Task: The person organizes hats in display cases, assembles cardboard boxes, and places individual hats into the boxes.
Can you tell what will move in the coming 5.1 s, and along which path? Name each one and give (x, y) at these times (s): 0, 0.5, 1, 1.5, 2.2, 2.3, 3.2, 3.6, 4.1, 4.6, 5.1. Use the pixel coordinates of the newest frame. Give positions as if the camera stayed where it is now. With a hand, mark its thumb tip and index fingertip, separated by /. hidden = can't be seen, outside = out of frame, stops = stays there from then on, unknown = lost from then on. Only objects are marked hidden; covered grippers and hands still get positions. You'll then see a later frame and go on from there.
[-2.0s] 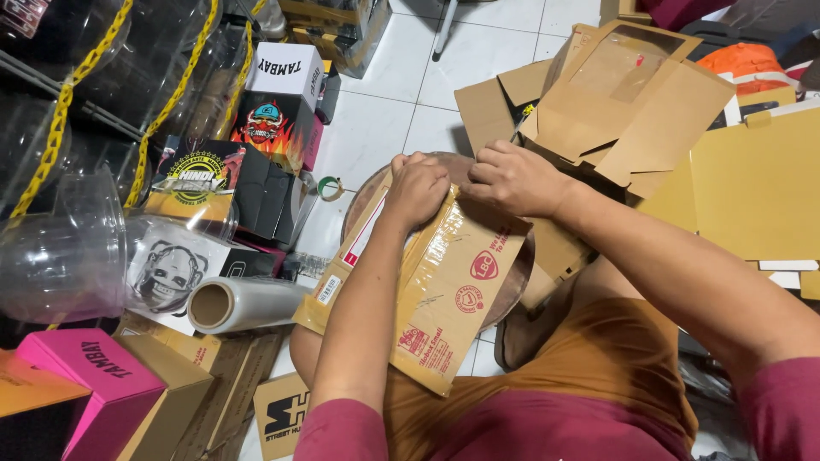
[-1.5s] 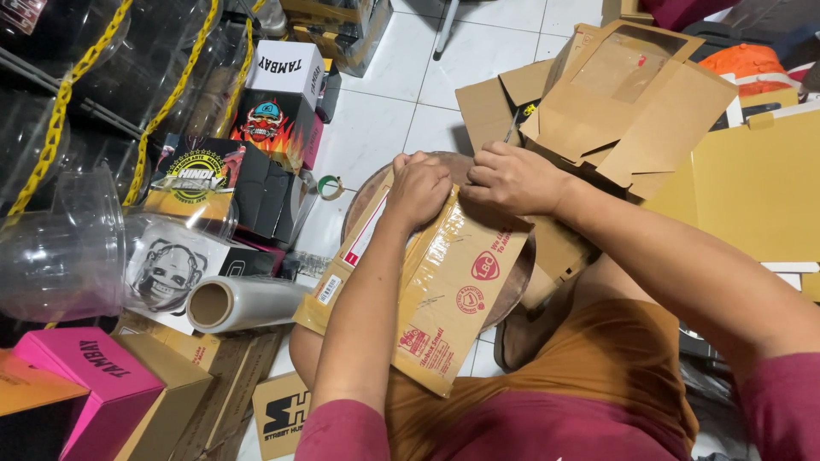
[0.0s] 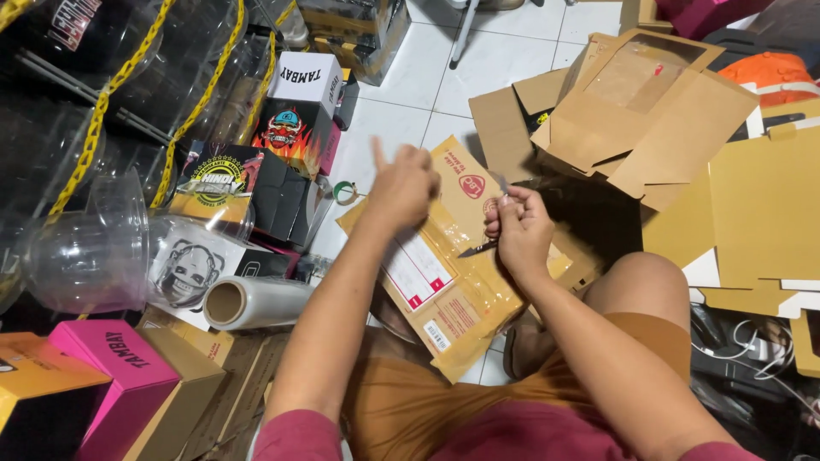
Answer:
taped cardboard shipping box with red print: (451, 256) (440, 249) (406, 228) (398, 232) (400, 228) (400, 228) (397, 228) (397, 229) (401, 228) (405, 227) (411, 228)
small metal scissors: (493, 234) (508, 222) (533, 199) (501, 180) (507, 189) (501, 192) (498, 251) (494, 306) (466, 229) (471, 237) (481, 242)
left hand: (425, 194)/(433, 197) (477, 313)/(454, 255) (462, 235)/(422, 230) (448, 225)/(420, 230) (449, 219)/(421, 227) (449, 219)/(422, 227) (448, 218)/(421, 227) (447, 219)/(420, 228) (430, 216)/(422, 228) stops
right hand: (506, 197)/(506, 189) (533, 185)/(533, 176) (543, 165)/(539, 156) (511, 186)/(506, 178) (507, 192)/(501, 183) (507, 198)/(500, 190) (498, 258)/(491, 247) (505, 315)/(494, 309) (479, 230)/(473, 228) (490, 248)/(482, 238) (475, 240)/(468, 240)

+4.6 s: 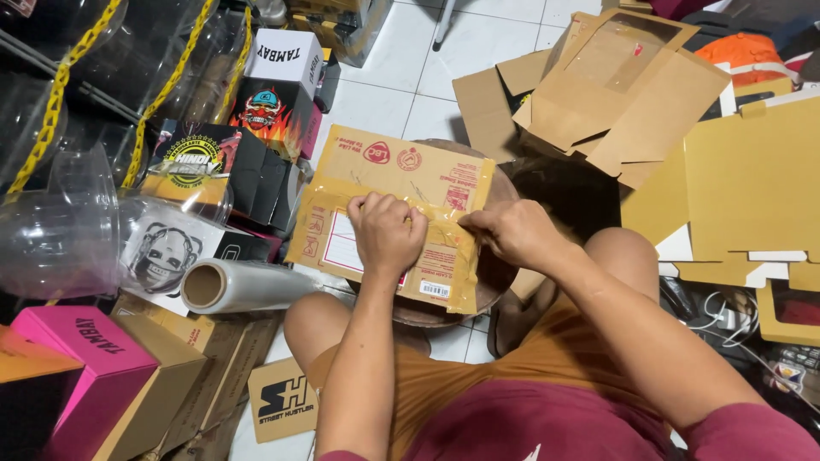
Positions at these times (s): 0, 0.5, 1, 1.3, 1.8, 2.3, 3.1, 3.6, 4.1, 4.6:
taped cardboard shipping box with red print: (392, 216) (398, 217) stops
small metal scissors: (460, 224) (470, 229) (481, 234) (488, 238) (491, 251) (463, 233) (488, 252) (497, 256) (507, 260) (518, 264)
left hand: (417, 209)/(409, 222) (420, 207)/(412, 220) (431, 214)/(422, 223) (430, 216)/(424, 222) (428, 220)/(420, 230) (432, 218)/(421, 228) (427, 217)/(419, 228) (425, 219)/(415, 230) (422, 217)/(415, 226) (401, 221)/(389, 239)
right hand: (479, 234)/(470, 225) (464, 227)/(457, 227) (496, 247)/(483, 241) (511, 242)/(499, 239) (510, 266)/(501, 268) (478, 242)/(471, 234) (501, 263)/(492, 261) (492, 257)/(482, 251) (489, 262)/(477, 257) (508, 274)/(500, 254)

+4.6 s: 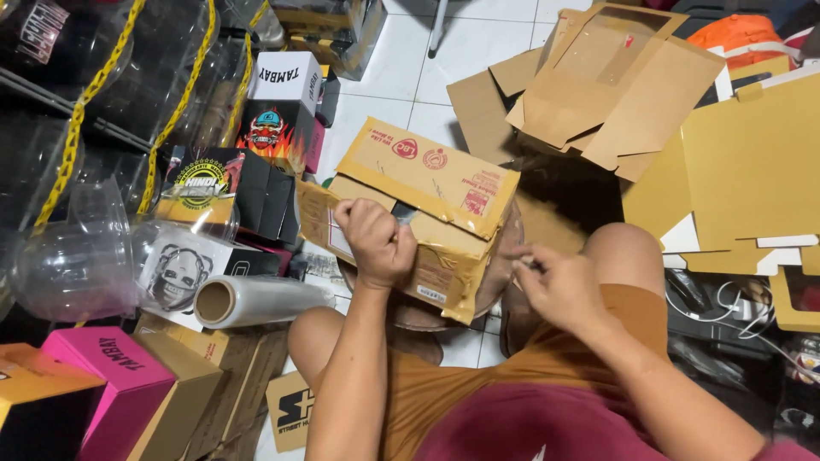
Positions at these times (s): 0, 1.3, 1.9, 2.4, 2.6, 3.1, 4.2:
taped cardboard shipping box with red print: (410, 218) (409, 200) (413, 217) (425, 209) (436, 211) (428, 212) (426, 209)
small metal scissors: (527, 262) (537, 181) (536, 173) (535, 163) (556, 184) hidden hidden
kraft window box with black cap: (402, 213) (402, 213) (402, 213) (402, 213) (402, 213) (402, 213) (392, 227)
left hand: (408, 221)/(396, 239) (362, 254)/(346, 210) (424, 319)/(411, 292) (487, 268)/(488, 261) (493, 254)/(493, 255) (345, 268)/(311, 263) (429, 235)/(367, 220)
right hand: (517, 272)/(509, 253) (524, 210)/(518, 197) (501, 240)/(512, 193) (497, 200)/(515, 162) (498, 225)/(536, 184) (518, 218)/(528, 177) (515, 212)/(527, 175)

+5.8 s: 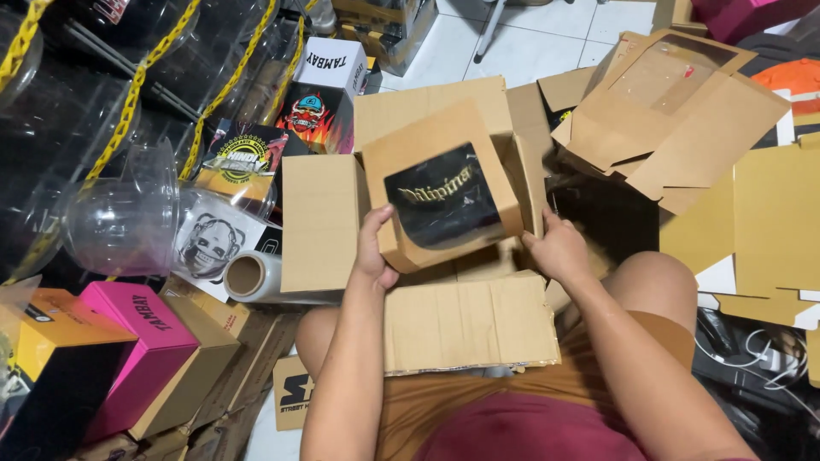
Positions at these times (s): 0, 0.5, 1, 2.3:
taped cardboard shipping box with red print: (442, 243) (511, 196) (701, 109) (408, 245)
kraft window box with black cap: (441, 187) (268, 165) (403, 228) hidden
left hand: (390, 206)/(392, 201) (232, 245)/(249, 213) (373, 251)/(353, 226) (287, 306)/(273, 291)
right hand: (521, 238)/(543, 214) (618, 201)/(622, 188) (787, 171)/(775, 154) (557, 225)/(566, 204)

